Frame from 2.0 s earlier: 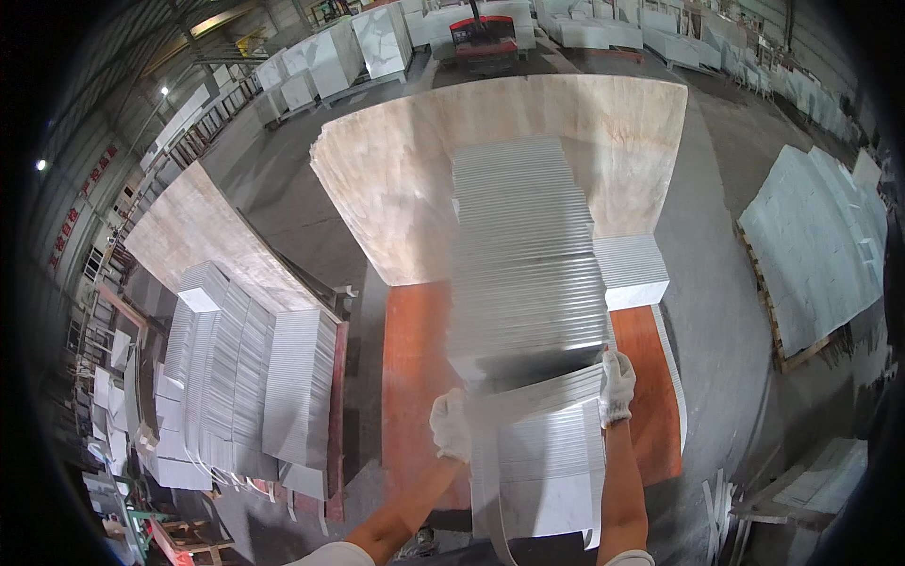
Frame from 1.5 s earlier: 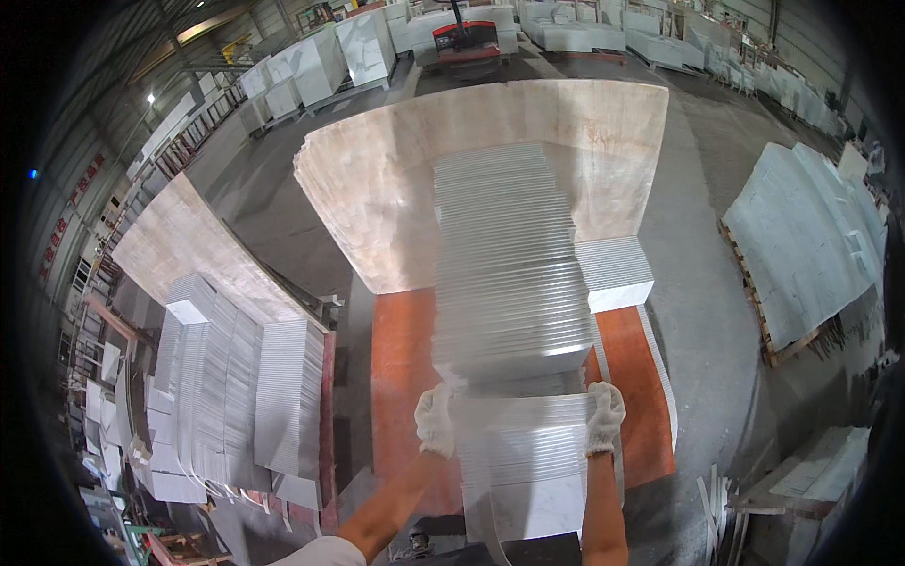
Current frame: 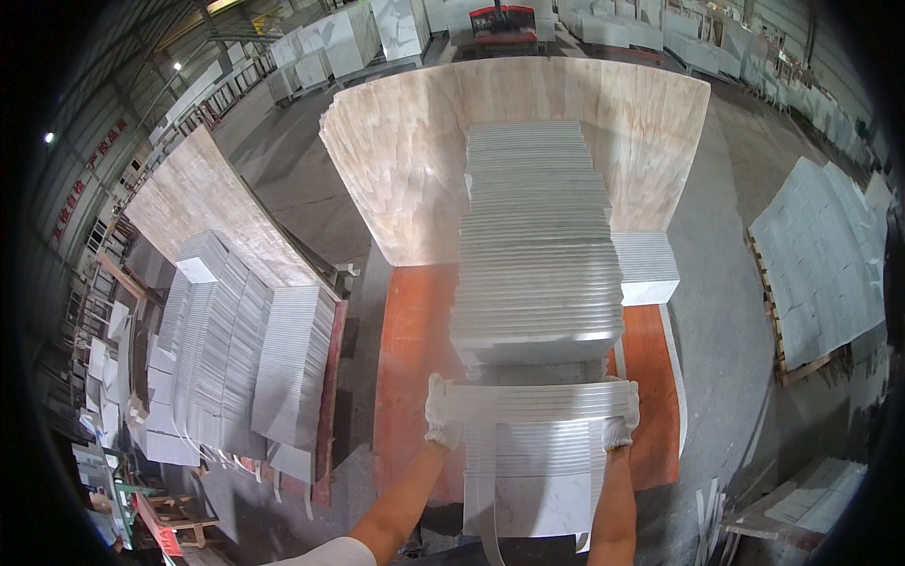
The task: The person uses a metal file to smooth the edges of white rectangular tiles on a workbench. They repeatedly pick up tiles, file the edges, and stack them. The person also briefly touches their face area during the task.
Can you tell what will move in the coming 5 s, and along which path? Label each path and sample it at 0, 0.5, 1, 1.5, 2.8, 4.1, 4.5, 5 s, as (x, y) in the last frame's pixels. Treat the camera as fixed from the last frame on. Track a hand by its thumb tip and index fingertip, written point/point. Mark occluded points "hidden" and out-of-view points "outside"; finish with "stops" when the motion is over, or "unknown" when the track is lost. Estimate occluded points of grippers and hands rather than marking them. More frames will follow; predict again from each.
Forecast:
stack of white marble tiles: (532, 403) (511, 459) (422, 543) (315, 556) outside outside outside outside
left hand: (462, 384)/(458, 383) (412, 429)/(440, 431) (326, 510)/(349, 527) outside/(257, 558) outside outside outside outside
right hand: (634, 388)/(613, 382) (609, 428)/(589, 425) (516, 494)/(499, 496) (376, 512)/(376, 516) (239, 524)/(251, 532) outside outside outside

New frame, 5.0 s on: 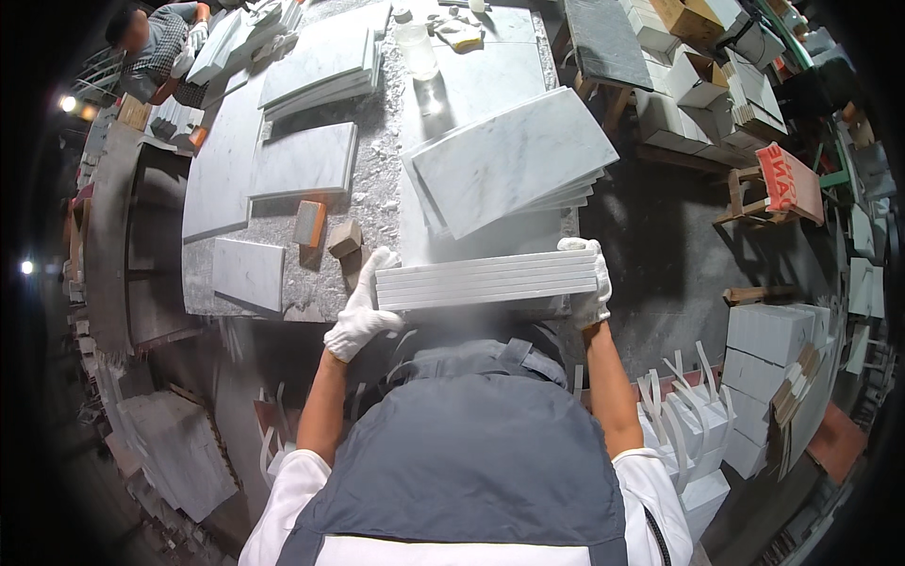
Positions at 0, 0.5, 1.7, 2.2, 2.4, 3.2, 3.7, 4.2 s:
stack of white marble tiles: (486, 279) (487, 280) (482, 284) (480, 287) (482, 288) (544, 300) (673, 253) (694, 170)
left hand: (401, 326)/(382, 253) (363, 259)/(378, 234) (333, 269)/(380, 263) (349, 275)/(389, 259) (349, 275)/(390, 268) (409, 305)/(445, 294) (553, 241)/(584, 240) (603, 110)/(627, 134)
right hand: (571, 254)/(567, 259) (581, 230)/(566, 224) (573, 293)/(593, 244) (555, 279)/(556, 252) (557, 277)/(559, 255) (615, 301)/(604, 270) (721, 267)/(721, 234) (732, 217)/(732, 192)

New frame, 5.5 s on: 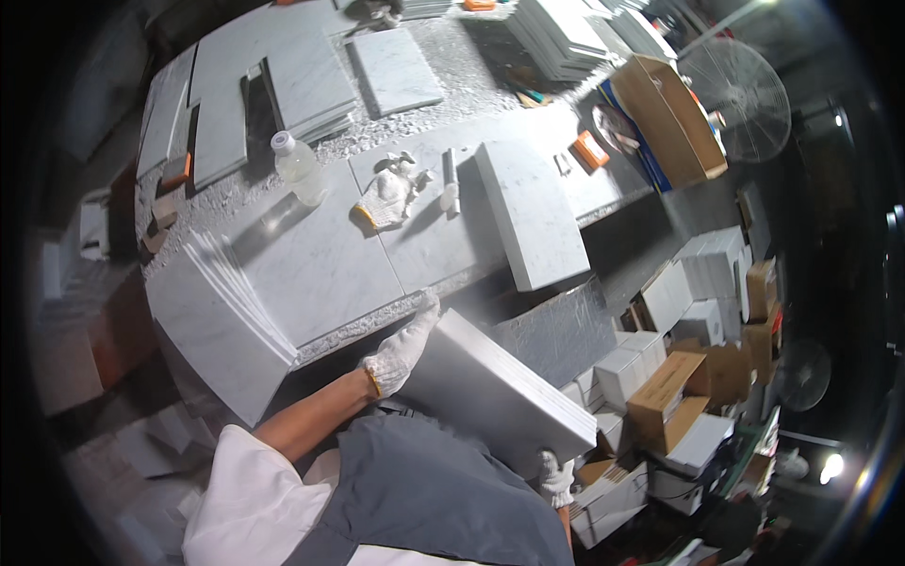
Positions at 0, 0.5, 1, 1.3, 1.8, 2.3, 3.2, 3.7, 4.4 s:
stack of white marble tiles: (498, 389) (461, 341) (465, 341) (498, 369) (534, 390) (534, 300) (505, 177) (512, 178) (522, 169)
grey-topped wooden bench: (554, 333) (554, 333) (554, 333) (554, 333) (554, 333) (554, 333) (554, 333) (554, 333) (548, 351)
left hand: (433, 306)/(424, 302) (367, 282)/(378, 293) (369, 279)/(371, 294) (433, 269)/(413, 282) (533, 286)/(501, 301) (509, 174)/(494, 202) (491, 97)/(478, 118) (505, 102)/(490, 99) (566, 336)/(577, 318)
right hand: (543, 451)/(548, 440) (538, 400)/(549, 394) (533, 397)/(541, 392) (536, 422)/(540, 413) (528, 436)/(516, 434) (549, 359)/(524, 375) (541, 214)/(512, 252) (533, 253)/(516, 270) (500, 409)/(494, 410)

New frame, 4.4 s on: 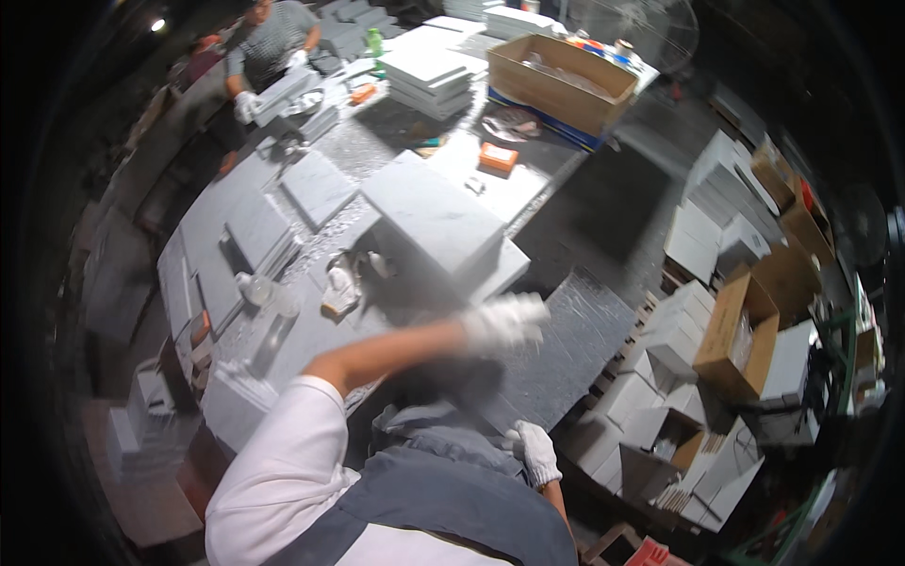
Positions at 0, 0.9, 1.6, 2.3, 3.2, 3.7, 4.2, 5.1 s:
grey-topped wooden bench: (563, 357) (525, 362) (525, 362) (562, 295) (576, 288) (570, 279) hidden hidden
left hand: (530, 335)/(538, 313) (387, 369)/(379, 345) (398, 359)/(393, 338) (439, 276)/(423, 266) (454, 273)/(445, 296) (442, 247)/(438, 276) (438, 270)/(427, 278) (469, 400)/(467, 405)
right hand: (518, 430)/(515, 433) (445, 276)/(454, 246) (446, 215)/(457, 198) (480, 294)/(486, 269) (489, 300)/(489, 289) (480, 280)/(479, 271) (524, 253)/(522, 253) (499, 218)/(487, 214)

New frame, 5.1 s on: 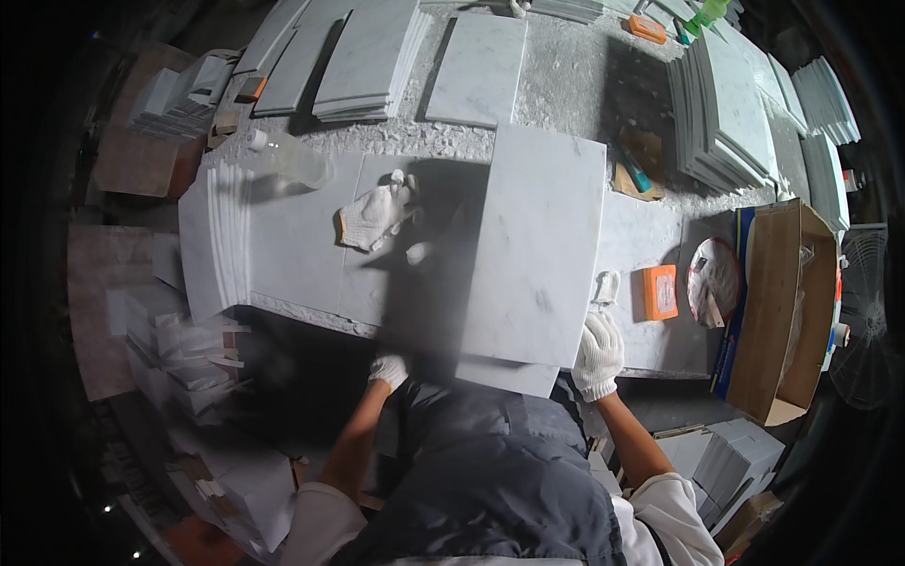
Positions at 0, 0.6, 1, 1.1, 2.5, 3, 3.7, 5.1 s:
small white squeeze bottle: (419, 253) (419, 253) (419, 253) (419, 253) (419, 253) (405, 232) (392, 291) (477, 286)
left hand: (400, 363)/(397, 360) (443, 309)/(441, 291) (439, 310)/(433, 299) (436, 311)/(430, 302) (431, 356)/(430, 354) (393, 237)/(385, 225) (406, 286)/(396, 276) (506, 297)/(485, 265)
right hand: (580, 337)/(578, 322) (581, 328)/(580, 326) (580, 326)/(580, 323) (580, 327)/(579, 323) (572, 329)/(570, 319) (584, 335)/(588, 323) (594, 344)/(602, 326) (724, 317)/(727, 309)

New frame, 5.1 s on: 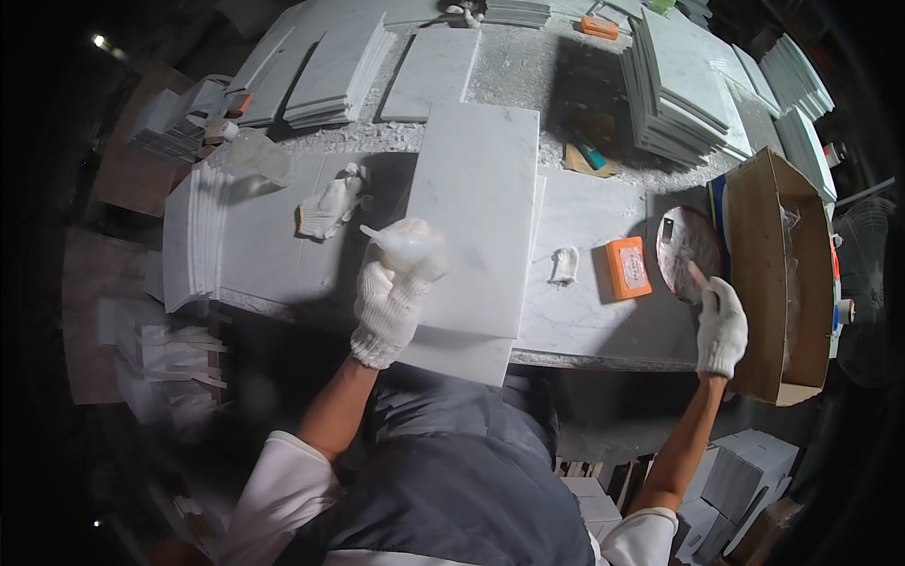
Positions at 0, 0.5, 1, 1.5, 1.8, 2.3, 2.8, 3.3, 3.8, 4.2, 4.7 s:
small white squeeze bottle: (406, 248) (400, 248) (403, 249) (401, 246) (388, 244) (351, 272) stops
long flat metal blade: (699, 276) (678, 278) (673, 269) (681, 269) (687, 278) (670, 282) (605, 274) (589, 288) (555, 306) (585, 325) (584, 331)
short flat metal blade: (667, 229) (667, 229) (667, 229) (667, 229) (667, 229) (667, 229) (667, 229) (667, 229) (667, 229) (641, 274) (605, 327)
left hand: (436, 258)/(417, 231) (428, 258)/(386, 207) (428, 260)/(401, 220) (426, 258)/(399, 221) (404, 251)/(377, 206) (358, 267)/(347, 258) (359, 279)/(339, 269) (548, 403)/(542, 352) (577, 337)/(578, 344) (573, 355)/(572, 353) (573, 355)/(575, 360)
right hand: (708, 292)/(711, 285) (687, 301)/(692, 293) (683, 287)/(686, 280) (689, 291)/(694, 284) (692, 296)/(699, 289) (669, 310)/(673, 297) (620, 309)/(622, 289) (610, 333)/(612, 306) (635, 319)/(639, 300) (668, 223)/(670, 219) (616, 346)/(624, 338)

